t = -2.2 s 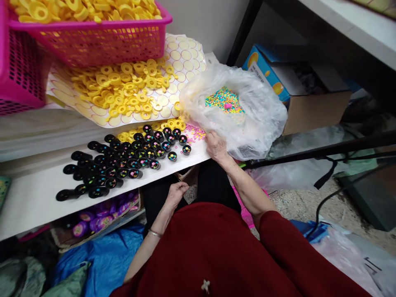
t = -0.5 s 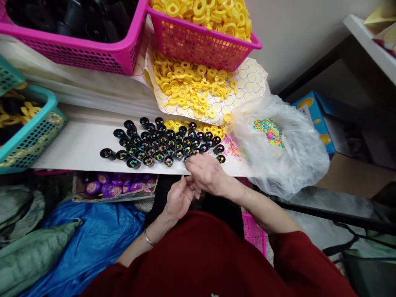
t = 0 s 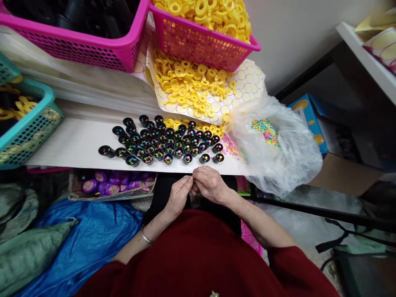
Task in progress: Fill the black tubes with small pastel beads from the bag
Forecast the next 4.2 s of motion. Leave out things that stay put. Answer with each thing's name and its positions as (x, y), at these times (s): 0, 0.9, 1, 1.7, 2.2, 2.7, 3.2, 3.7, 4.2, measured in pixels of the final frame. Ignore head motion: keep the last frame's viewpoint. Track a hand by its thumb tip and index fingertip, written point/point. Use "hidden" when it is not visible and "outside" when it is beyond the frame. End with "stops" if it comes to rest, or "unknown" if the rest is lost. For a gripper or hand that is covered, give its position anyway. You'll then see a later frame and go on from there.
left hand: (192, 178)/(196, 188) (202, 199)/(201, 200) (202, 198)/(201, 198) (201, 196)/(200, 197) stops
right hand: (194, 177)/(190, 181) (187, 138)/(187, 139) (187, 138)/(186, 139) (186, 137)/(184, 139) (231, 140)/(226, 142) (232, 149)/(228, 151) (229, 156)/(226, 158) (225, 145)/(221, 148) (178, 141)/(178, 145)

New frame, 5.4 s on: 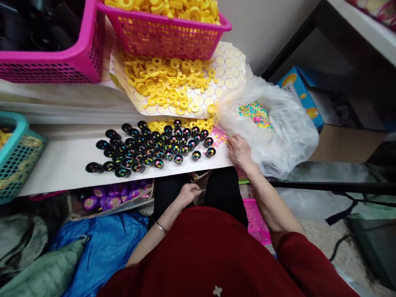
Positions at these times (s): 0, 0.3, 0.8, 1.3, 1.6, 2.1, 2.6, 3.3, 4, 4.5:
left hand: (202, 191)/(200, 192) (202, 191)/(200, 193) (203, 190)/(200, 192) (213, 174)/(213, 179) (206, 173)/(206, 183) (196, 173)/(198, 181) (194, 175)/(197, 182) (205, 197)/(202, 198) (204, 194)/(202, 195) (203, 191)/(201, 193)
right hand: (229, 143)/(225, 144) (224, 143)/(221, 144) (227, 143)/(225, 145) (213, 172)/(216, 177) (207, 175)/(208, 182) (199, 176)/(194, 179) (196, 179)/(190, 183) (170, 143)/(172, 149) (170, 148)/(170, 150) (213, 138)/(211, 141)

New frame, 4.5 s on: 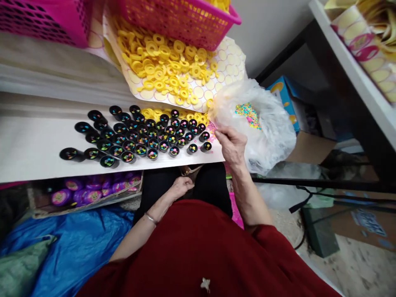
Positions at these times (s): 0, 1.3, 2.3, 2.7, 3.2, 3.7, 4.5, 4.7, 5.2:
left hand: (195, 185)/(193, 187) (203, 177)/(201, 176) (192, 175)/(194, 175) (187, 178)/(189, 172) (192, 180)/(192, 185) (191, 179)/(191, 184) (190, 177)/(191, 182) stops
right hand: (214, 131)/(211, 135) (212, 161)/(210, 165) (194, 173)/(193, 176) (188, 172)/(190, 173) (168, 135)/(168, 139) (166, 135)/(167, 137) (168, 130)/(168, 133) (205, 121)/(202, 125) (230, 140)/(226, 140)

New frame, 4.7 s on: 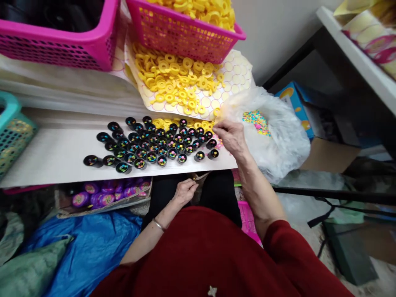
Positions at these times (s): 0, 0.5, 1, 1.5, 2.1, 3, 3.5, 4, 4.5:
left hand: (197, 183)/(198, 188) (199, 182)/(197, 186) (201, 184)/(197, 188) (219, 192)/(220, 187) (201, 191)/(204, 189) (200, 193)/(198, 198) stops
right hand: (211, 129)/(209, 133) (237, 147)/(233, 147) (232, 152)/(227, 153) (226, 187)/(223, 189) (205, 188)/(202, 190) (163, 148)/(166, 153) (164, 149)/(166, 155) (160, 145)/(164, 151) (235, 153)/(231, 154)

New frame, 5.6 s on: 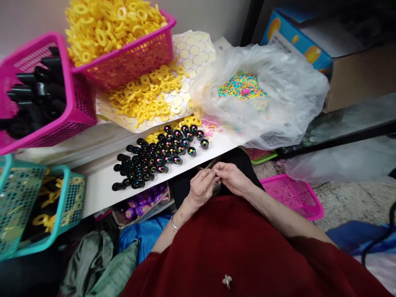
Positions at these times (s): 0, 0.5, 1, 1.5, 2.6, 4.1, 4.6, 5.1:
pinch of small pastel beads: (214, 168) (202, 179) (220, 157) (223, 149) (189, 183) hidden hidden hidden
left hand: (216, 178)/(219, 172) (202, 184)/(206, 179) (142, 177)/(143, 177) (145, 175)/(146, 179) (184, 184)/(187, 179) (152, 169)/(152, 170) unknown
right hand: (213, 171)/(217, 173) (204, 183)/(201, 181) (219, 155)/(221, 155) (223, 147)/(224, 150) (189, 182)/(193, 183) (210, 165)/(213, 167) (223, 145)/(224, 148) (222, 132)/(219, 133)

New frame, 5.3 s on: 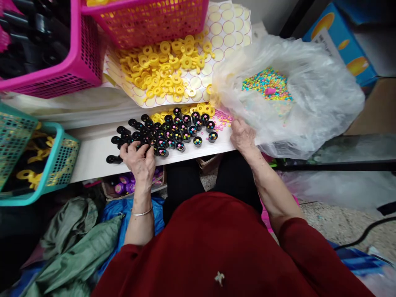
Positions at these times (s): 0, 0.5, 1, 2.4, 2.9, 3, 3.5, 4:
left hand: (150, 147)/(149, 148) (209, 164)/(212, 160) (200, 164)/(204, 164) (155, 140)/(154, 142) (153, 140)/(153, 140) (154, 139)/(154, 140) (173, 150)/(173, 148) (185, 160)/(186, 160)
right hand: (235, 128)/(230, 127) (208, 160)/(210, 162) (205, 163)/(203, 164) (224, 130)/(220, 133) (224, 130)/(220, 131) (224, 129)/(221, 130) (207, 159)/(209, 158) (205, 161)/(208, 162)

